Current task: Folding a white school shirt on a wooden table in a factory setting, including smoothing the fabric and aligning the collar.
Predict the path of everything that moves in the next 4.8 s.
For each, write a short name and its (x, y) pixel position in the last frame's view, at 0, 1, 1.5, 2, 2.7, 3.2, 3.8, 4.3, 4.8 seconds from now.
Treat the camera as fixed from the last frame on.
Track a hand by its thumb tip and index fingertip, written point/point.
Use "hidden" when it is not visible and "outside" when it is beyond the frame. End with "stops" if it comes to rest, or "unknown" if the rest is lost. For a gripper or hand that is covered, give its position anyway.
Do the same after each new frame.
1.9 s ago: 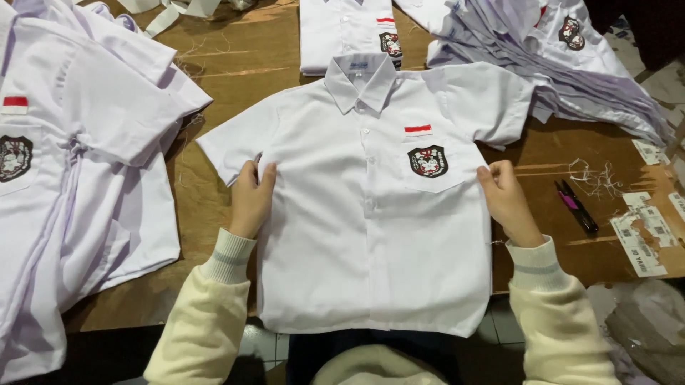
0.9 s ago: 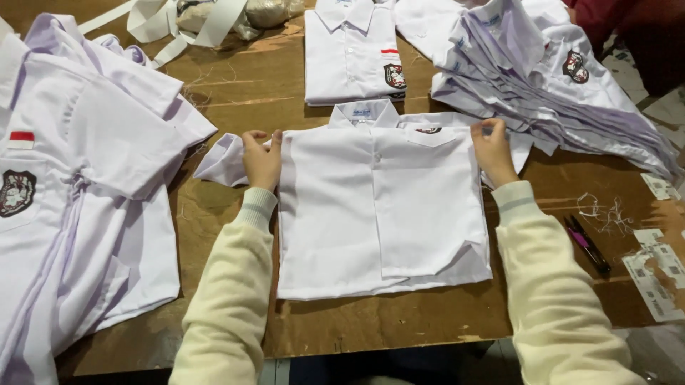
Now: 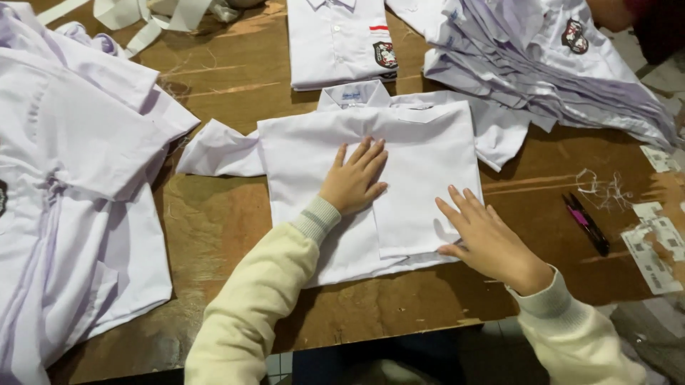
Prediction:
left hand: (387, 185)/(386, 153) (384, 181)/(389, 153) (380, 173)/(386, 150) (385, 162)/(388, 135) (438, 154)/(437, 121) (459, 138)/(459, 113) (444, 129)/(446, 113) (438, 130)/(441, 121) (438, 132)/(443, 123)
right hand: (439, 250)/(437, 203) (393, 254)/(393, 246) (401, 270)/(397, 263) (371, 270)/(380, 227) (433, 242)/(444, 211) (430, 244)/(441, 209) (499, 172)/(494, 166) (457, 114)/(469, 115) (463, 116)/(482, 102)

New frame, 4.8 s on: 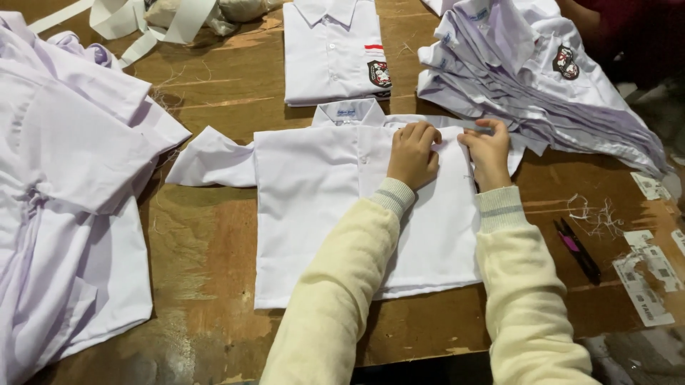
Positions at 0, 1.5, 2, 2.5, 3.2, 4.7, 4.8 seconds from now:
left hand: (431, 153)/(436, 144) (351, 200)/(351, 194) (355, 200)/(356, 190) (361, 210)/(361, 206) (372, 209)/(366, 207) (372, 212)/(358, 211) (373, 211)/(357, 211)
right hand: (457, 138)/(476, 124) (351, 209)/(372, 202) (369, 235)/(377, 235) (373, 210)/(377, 205) (375, 201)/(378, 200) (381, 210)/(382, 195) (381, 210)/(382, 195)

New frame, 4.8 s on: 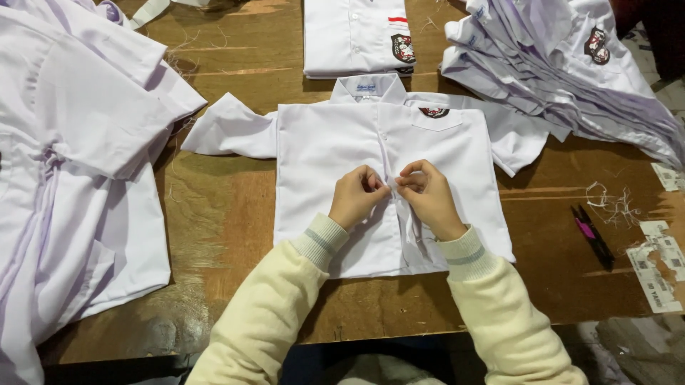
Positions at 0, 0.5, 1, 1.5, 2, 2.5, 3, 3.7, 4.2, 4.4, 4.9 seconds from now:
left hand: (390, 190)/(374, 190) (385, 191)/(377, 187) (387, 185)/(378, 183) (379, 186)/(376, 183) (380, 185)/(374, 177) (385, 191)/(372, 182) (384, 188)/(371, 179) (385, 184)/(371, 173) (385, 187)/(374, 171) (389, 190)/(376, 173) (383, 190)/(379, 179)

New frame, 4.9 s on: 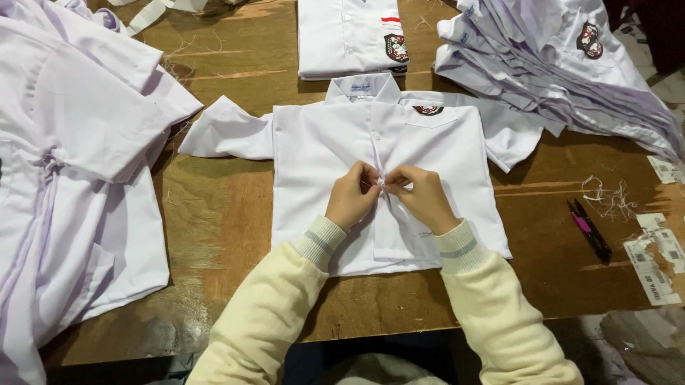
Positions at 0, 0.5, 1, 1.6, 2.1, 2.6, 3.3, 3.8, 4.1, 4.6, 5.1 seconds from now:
black and pink thread snips: (590, 230) (590, 230) (590, 230) (590, 230) (590, 230) (590, 230) (601, 217) (417, 190) (412, 190) (404, 190) (403, 192)
left hand: (378, 189)/(375, 179) (377, 188)/(375, 180) (378, 187)/(374, 181) (385, 194)/(383, 183) (387, 189)/(381, 190) (383, 191)/(383, 190) (381, 190)/(379, 188) (379, 184)/(376, 185) stops
right hand: (385, 188)/(386, 181) (392, 182)/(393, 176) (386, 192)/(390, 191) (391, 185)/(392, 189) (387, 186)/(390, 188) (544, 199)/(563, 192) (570, 218)/(586, 213) (407, 196)/(407, 184) (402, 199)/(405, 188) (395, 198)/(401, 190) (393, 197)/(400, 190)

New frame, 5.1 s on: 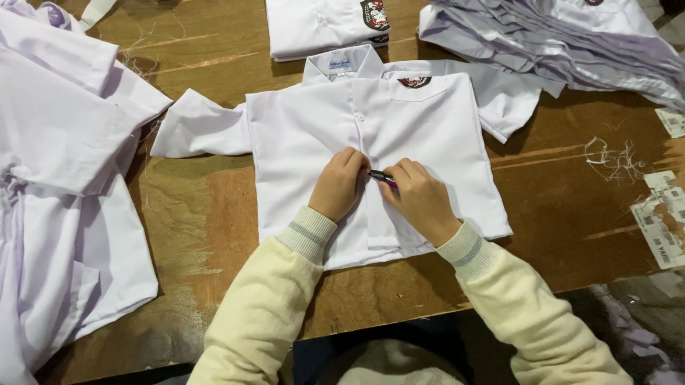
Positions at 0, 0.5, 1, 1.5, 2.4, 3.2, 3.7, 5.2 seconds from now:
white school shirt with badge: (366, 160) (367, 160) (367, 160) (366, 160) (378, 167) (375, 167) (374, 171) (371, 172)
black and pink thread snips: (389, 181) (389, 181) (389, 180) (404, 172) (589, 176) (601, 197) stops
left hand: (367, 169)/(365, 169) (368, 167)/(365, 169) (365, 163)/(363, 166) (353, 155)/(355, 159) (341, 154)/(337, 169) (268, 198)/(238, 206) (369, 258)/(365, 248) (375, 158)/(374, 123)
right hand: (382, 182)/(389, 174) (382, 182)/(388, 176) (383, 180)/(388, 175) (396, 175)/(401, 165) (577, 182)/(582, 177) (477, 170)/(496, 165) (396, 254)/(391, 231) (387, 264)/(395, 266)

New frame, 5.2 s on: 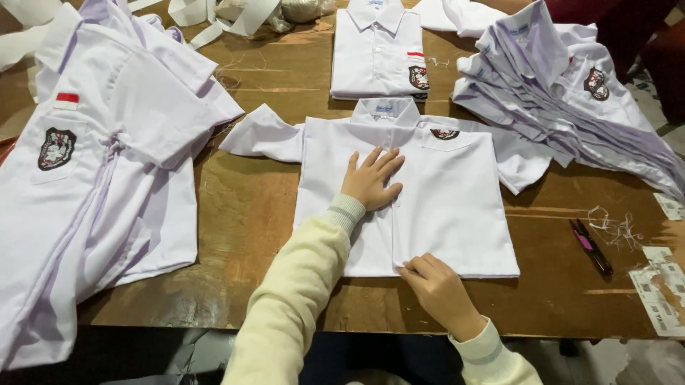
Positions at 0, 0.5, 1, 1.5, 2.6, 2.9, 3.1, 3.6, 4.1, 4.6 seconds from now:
white school shirt with badge: (396, 192) (400, 191) (401, 192) (397, 188) (409, 198) (398, 234) (393, 241) (393, 230) stops
left hand: (400, 186)/(403, 157) (408, 160)/(411, 146) (409, 161)/(410, 136) (405, 149)/(408, 130) (279, 185)/(258, 171) (267, 334)/(271, 320) (279, 359)/(283, 357) (260, 298)/(252, 318) (360, 219)/(357, 190) (354, 223)/(353, 192)
right hand: (399, 270)/(405, 274) (390, 236)/(398, 199) (381, 258)/(390, 220) (386, 302)/(386, 260) (565, 201)/(559, 187) (551, 347)/(544, 333) (527, 369)/(519, 358) (535, 305)/(525, 299) (402, 222)/(420, 194) (433, 222)/(431, 196)

